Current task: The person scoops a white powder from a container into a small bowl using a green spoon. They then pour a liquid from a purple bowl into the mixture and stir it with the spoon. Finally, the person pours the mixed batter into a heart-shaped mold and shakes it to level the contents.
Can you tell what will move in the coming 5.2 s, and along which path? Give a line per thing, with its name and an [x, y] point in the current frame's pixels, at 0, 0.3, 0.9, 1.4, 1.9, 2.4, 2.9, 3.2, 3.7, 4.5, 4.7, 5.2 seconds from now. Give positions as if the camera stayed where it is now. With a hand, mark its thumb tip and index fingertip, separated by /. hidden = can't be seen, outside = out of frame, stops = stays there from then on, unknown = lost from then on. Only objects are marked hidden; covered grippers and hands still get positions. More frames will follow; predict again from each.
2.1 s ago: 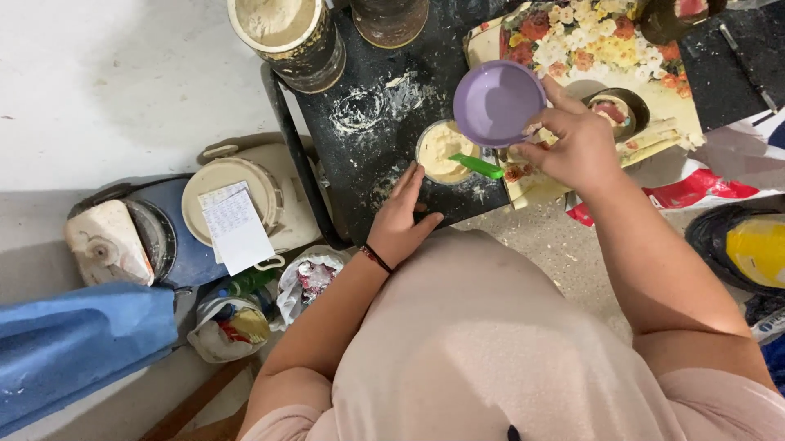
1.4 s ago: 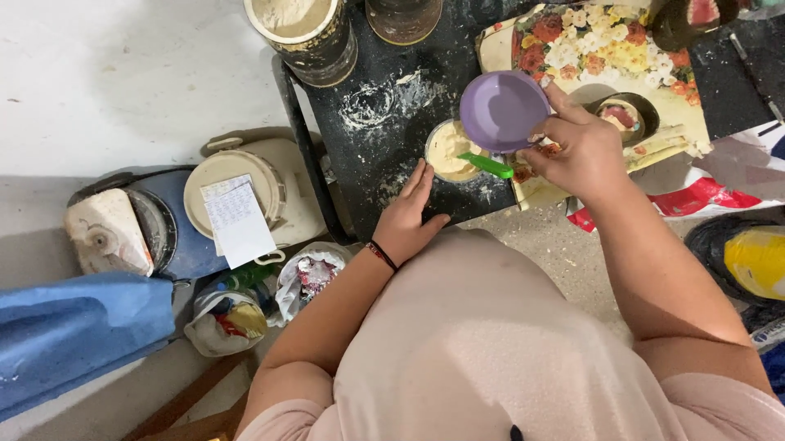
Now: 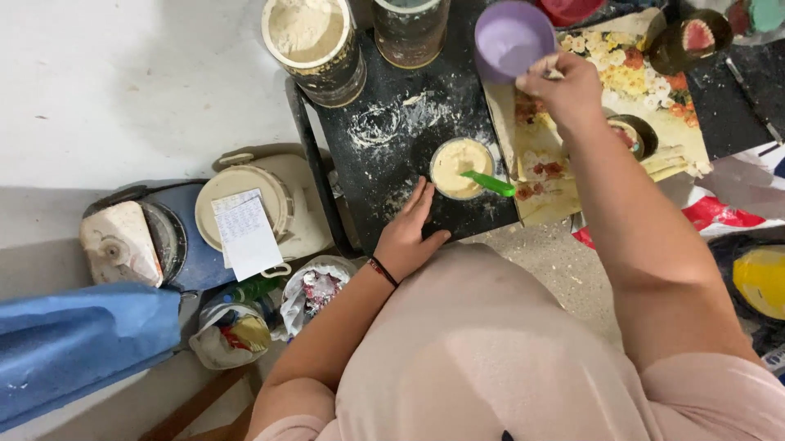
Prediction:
purple plastic bowl: [515, 42] [500, 8] [497, 28] stops
small gray mixing bowl: [462, 169] [462, 169] [462, 169] [464, 167] [465, 167] [464, 167] [462, 169] [461, 170] [454, 172] [466, 172] [464, 167] [456, 148]
green spoon: [487, 183] [487, 183] [486, 190] [495, 183] [496, 155] [490, 147] [476, 151] [497, 147] [458, 163] [451, 137] [480, 129] [482, 144]
left hand: [448, 231]/[432, 181] [429, 235]/[412, 187] [468, 206]/[443, 134] [471, 201]/[448, 137] [470, 199]/[447, 139] [468, 197]/[450, 142] [468, 197]/[450, 144] [462, 202]/[433, 133] [406, 160]/[440, 132] [439, 149]/[465, 133] [433, 147]/[463, 135] [419, 136]/[437, 121]
right hand: [518, 83]/[530, 77] [493, 43]/[511, 45] [478, 197]/[470, 173] [482, 192]/[477, 178] [485, 160]/[480, 156] [478, 157]/[475, 153] [465, 160]/[461, 151] [501, 132]/[496, 132] [477, 162]/[471, 158] [489, 110]/[487, 123] [522, 118]/[502, 123] [521, 149]/[529, 157]

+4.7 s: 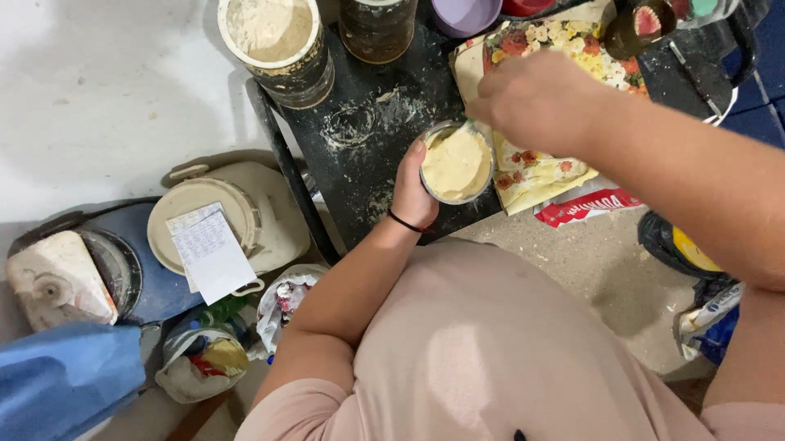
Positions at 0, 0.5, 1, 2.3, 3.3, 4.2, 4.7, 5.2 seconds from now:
small gray mixing bowl: [456, 163] [442, 144] [449, 151] [449, 152] [445, 146] [450, 147] [444, 143] [454, 146]
green spoon: [469, 124] [472, 139] [476, 134] [464, 154] [461, 148] [461, 146] [485, 129] [511, 150]
left hand: [423, 145]/[450, 131] [404, 135]/[418, 118] [406, 139]/[427, 117] [413, 141]/[437, 124] [410, 130]/[424, 109] [414, 136]/[440, 120] [401, 130]/[420, 113] [408, 117]/[443, 108]
right hand: [510, 110]/[490, 117] [512, 141]/[520, 149] [500, 129]/[514, 134] [501, 156]/[512, 166] [499, 145]/[509, 152] [500, 137]/[507, 149] [515, 119]/[517, 120] [550, 149]/[526, 150]

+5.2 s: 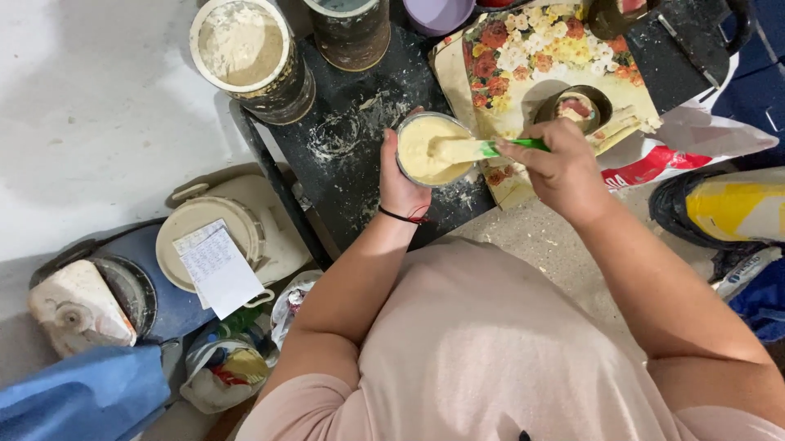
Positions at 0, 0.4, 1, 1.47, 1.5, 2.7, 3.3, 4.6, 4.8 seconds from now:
small gray mixing bowl: [434, 148] [431, 148] [430, 151] [460, 168] [459, 166] [436, 153] [436, 155] [441, 153] [442, 152]
green spoon: [489, 148] [503, 152] [522, 147] [465, 123] [467, 122] [450, 167] [457, 163] [453, 139] [453, 142]
left hand: [383, 124]/[419, 110] [384, 134]/[425, 123] [385, 135]/[419, 117] [427, 144]/[454, 137] [429, 146]/[451, 132] [397, 143]/[407, 119] [398, 144]/[412, 118] [407, 146]/[424, 119] [406, 144]/[424, 117]
right hand: [529, 143]/[504, 147] [527, 158]/[516, 144] [541, 154]/[538, 150] [490, 109]/[483, 114] [500, 115]/[482, 114] [484, 156]/[499, 172] [486, 152]/[494, 169] [486, 146]/[502, 157] [485, 139]/[493, 148]

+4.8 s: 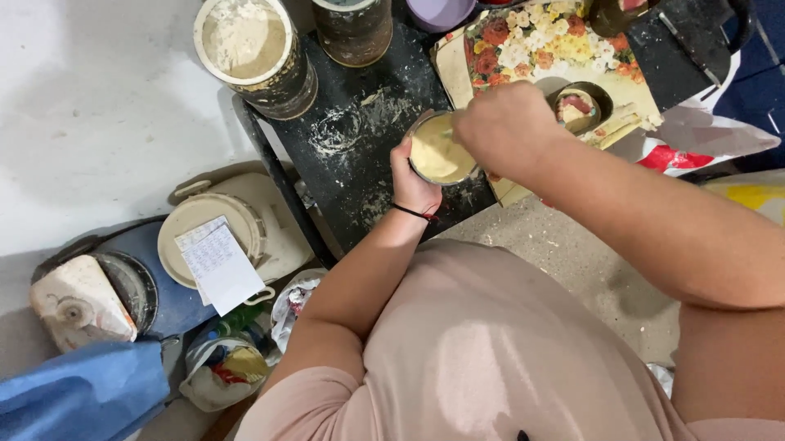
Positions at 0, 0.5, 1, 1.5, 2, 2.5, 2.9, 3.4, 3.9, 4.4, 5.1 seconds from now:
green spoon: [455, 136] [468, 137] [468, 139] [466, 141] [463, 135] [470, 135] [467, 133] [466, 149] [473, 129] [472, 148] [475, 143]
left hand: [408, 140]/[426, 113] [411, 135]/[430, 108] [414, 136]/[430, 112] [414, 135]/[430, 112] [413, 133]/[429, 108] [413, 132]/[429, 108] [412, 131]/[429, 107] [417, 131]/[431, 110] stops
right hand: [487, 133]/[494, 142] [477, 139]/[496, 142] [481, 134]/[504, 142] [480, 140]/[498, 145] [480, 137]/[494, 139] [487, 143]/[501, 151] [489, 148]/[500, 148] [490, 148]/[502, 149] [498, 142]/[513, 148] stops

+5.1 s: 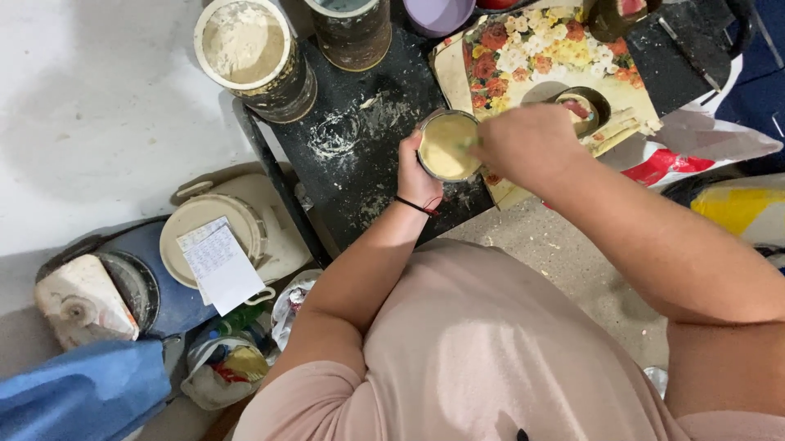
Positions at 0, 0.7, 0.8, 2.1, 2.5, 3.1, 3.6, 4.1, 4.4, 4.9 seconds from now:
small gray mixing bowl: [450, 146] [452, 148] [452, 152] [490, 155] [512, 164] [503, 152] [506, 149] [533, 127] [552, 110] [571, 84]
green spoon: [469, 145] [475, 139] [469, 160] [510, 171] [542, 165] [528, 166] [525, 159] [566, 131] [606, 83] [599, 44]
left hand: [418, 132]/[432, 116] [422, 134]/[436, 120] [421, 133]/[436, 120] [460, 138]/[474, 129] [481, 150]/[498, 138] [473, 133]/[491, 125] [474, 131]/[502, 121] [499, 115]/[522, 103] [511, 96]/[534, 88] [551, 69]/[550, 48]
right hand: [479, 143]/[509, 148] [498, 153]/[522, 161] [495, 153]/[519, 162] [546, 168]/[556, 180] [574, 164]/[577, 179] [565, 149]/[565, 169] [542, 161]/[583, 161] [574, 126]/[620, 135] [637, 70]/[619, 77] [640, 30]/[613, 26]

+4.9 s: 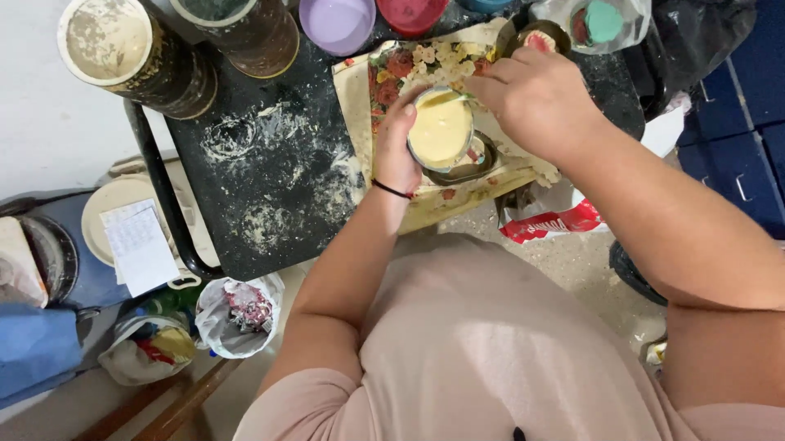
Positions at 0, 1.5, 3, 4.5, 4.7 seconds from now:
small gray mixing bowl: [440, 129] [457, 114] [466, 107] [402, 106] [408, 108]
green spoon: [459, 94] [507, 155] [469, 155] [491, 151] [495, 153]
left hand: [414, 111]/[426, 88] [457, 113]/[472, 82] [444, 104]/[455, 73] [360, 103]/[378, 75] [367, 98]/[388, 71]
right hand: [500, 87]/[470, 79] [523, 160]/[526, 155] [479, 170]/[471, 178] [511, 160]/[507, 147] [514, 160]/[514, 145]

